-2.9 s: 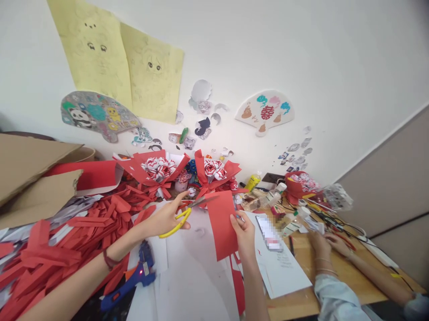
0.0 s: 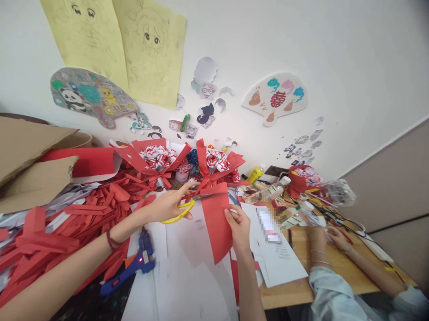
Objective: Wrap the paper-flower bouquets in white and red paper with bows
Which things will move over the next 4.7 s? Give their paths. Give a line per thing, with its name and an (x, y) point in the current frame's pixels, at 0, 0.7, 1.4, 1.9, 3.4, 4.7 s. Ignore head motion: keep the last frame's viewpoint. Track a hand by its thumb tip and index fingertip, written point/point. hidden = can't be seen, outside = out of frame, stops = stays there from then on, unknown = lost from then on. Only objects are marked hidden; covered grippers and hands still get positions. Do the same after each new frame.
scissors with yellow and red handles: (190, 202) (191, 202) (192, 204) (200, 205) (194, 210) (194, 209)
red paper sheet: (217, 221) (215, 219) (217, 224) (227, 232) (225, 220) (225, 223)
left hand: (195, 208)/(198, 187) (194, 207)/(198, 185) (194, 207)/(200, 187) (200, 210)/(207, 188) (200, 219)/(202, 188) (194, 227)/(201, 191)
right hand: (226, 210)/(227, 208) (224, 212)/(225, 210) (225, 214)/(227, 212) (237, 218)/(237, 216) (236, 212)/(237, 210) (235, 210)/(235, 210)

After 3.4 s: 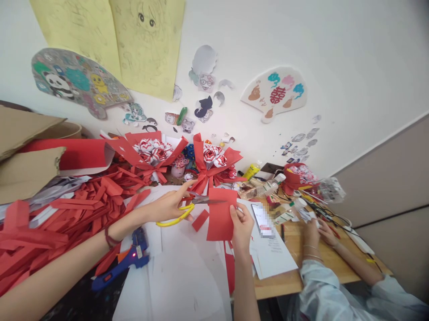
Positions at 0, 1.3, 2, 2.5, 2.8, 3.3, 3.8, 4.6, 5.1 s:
scissors with yellow and red handles: (190, 205) (190, 204) (191, 204) (193, 206) (193, 207) (187, 199) (181, 203) (185, 207) (179, 210)
red paper sheet: (221, 216) (221, 217) (216, 219) (219, 225) (220, 233) (221, 243) (218, 256) stops
narrow red paper strip: hidden hidden hidden hidden hidden (197, 212) (197, 212) (197, 213) (209, 206)
left hand: (195, 214)/(199, 183) (189, 222)/(197, 187) (192, 209)/(200, 185) (191, 210)/(202, 189) (192, 210)/(202, 192) (191, 200)/(187, 185) (181, 204)/(180, 188) (184, 206)/(191, 193) (181, 194)/(179, 196)
right hand: (232, 207)/(233, 205) (231, 206)/(231, 206) (224, 206)/(223, 206) (226, 208)/(225, 208) (227, 210)/(226, 209) (228, 219)/(230, 210) (208, 215)/(201, 211) (208, 216)/(205, 216) (213, 208)/(211, 209)

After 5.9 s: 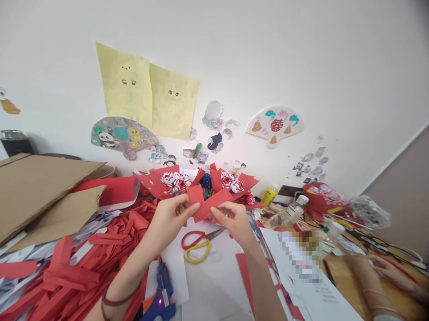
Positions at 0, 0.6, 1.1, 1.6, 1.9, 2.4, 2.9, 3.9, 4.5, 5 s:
scissors with yellow and red handles: (203, 241) (203, 241) (203, 241) (203, 241) (203, 241) (205, 240) (212, 231) (207, 212) stops
wider red paper strip: (196, 200) (182, 189) (201, 205) (220, 232) (232, 226) (230, 221) (246, 227) (240, 188) (224, 192) (221, 191)
narrow red paper strip: (213, 204) (213, 186) (259, 193) (227, 257) stops
left hand: (199, 205)/(189, 216) (189, 192)/(184, 199) (201, 206)/(194, 212) (217, 227)/(213, 235) (214, 231)/(210, 233) (208, 245)/(203, 241) (222, 238)/(214, 243) (212, 221)/(204, 208) (213, 215)/(203, 210) (213, 217)/(203, 210)
right hand: (212, 208)/(210, 213) (209, 192)/(208, 197) (254, 207)/(251, 215) unknown

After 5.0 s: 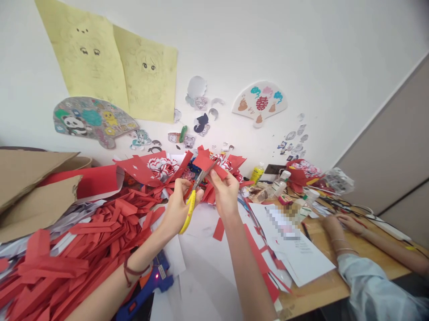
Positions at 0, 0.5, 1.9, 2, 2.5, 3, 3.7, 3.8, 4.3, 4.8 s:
scissors with yellow and red handles: (194, 189) (192, 188) (196, 192) (197, 192) (206, 201) (201, 197) (194, 191) (194, 193) (192, 190) (192, 190)
wider red paper strip: (208, 166) (207, 168) (203, 167) (204, 167) (215, 179) hidden hidden hidden hidden hidden
narrow red paper strip: (219, 229) (219, 229) (219, 229) (219, 229) (219, 229) (219, 229) (221, 210) (227, 195) (224, 168) (210, 169)
left hand: (202, 192)/(192, 188) (200, 191)/(190, 187) (202, 196)/(192, 192) (202, 196)/(192, 193) (210, 207)/(200, 203) (207, 203)/(197, 197) (203, 199)/(192, 190) (204, 200)/(193, 190) (201, 199)/(192, 188) (199, 194)/(191, 188)
right hand: (213, 171)/(212, 167) (211, 172)/(208, 180) (212, 175)/(206, 176) (213, 176)/(207, 177) (223, 187)/(218, 187) (230, 218)/(229, 215) (227, 204)/(227, 209) (231, 195)/(228, 197) (227, 169)/(227, 170) (218, 172)/(217, 171)

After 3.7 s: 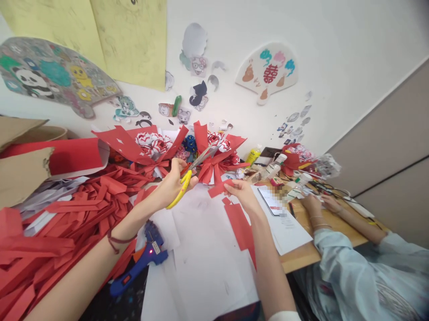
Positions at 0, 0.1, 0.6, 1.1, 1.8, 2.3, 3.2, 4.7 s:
scissors with yellow and red handles: (190, 170) (190, 172) (187, 169) (187, 169) (189, 168) (189, 169) (191, 179) (204, 220)
narrow red paper strip: (217, 190) (225, 176) (227, 144) (210, 144) (210, 144) (210, 145) (227, 175) (223, 184)
left hand: (199, 179)/(187, 169) (200, 180)/(188, 169) (197, 178)/(187, 167) (195, 174)/(186, 167) (196, 174)/(188, 169) (196, 174)/(188, 169) (198, 185)/(188, 180) (193, 188)/(191, 192)
right hand: (223, 184)/(223, 189) (229, 176)/(225, 177) (228, 147)/(227, 148) (218, 149)/(217, 149) (218, 150)/(218, 150) (216, 150)/(217, 150) (229, 174)/(231, 175) (224, 188)/(221, 189)

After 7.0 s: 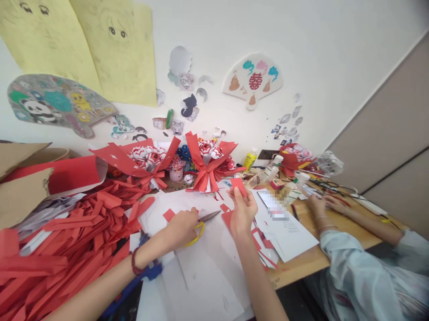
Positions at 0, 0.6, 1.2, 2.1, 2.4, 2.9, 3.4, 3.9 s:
scissors with yellow and red handles: (198, 223) (149, 169) (167, 173) (164, 175) (165, 176) (174, 178) (194, 222) (193, 222)
narrow red paper strip: (239, 186) (219, 147) (206, 156) (195, 161) (196, 162) (209, 170) (208, 181) (194, 192)
left hand: (190, 228)/(195, 219) (175, 176)/(164, 180) (175, 196)/(172, 169) (172, 186)/(168, 176) (173, 186)/(169, 177) (180, 186)/(171, 188) (194, 225)/(199, 223) (168, 211)/(174, 206)
right hand: (237, 188)/(239, 188) (217, 150)/(220, 151) (204, 159)/(210, 156) (191, 167)/(201, 166) (192, 168)/(203, 168) (209, 171)/(215, 171) (211, 181)/(210, 182) (195, 194)/(200, 193)

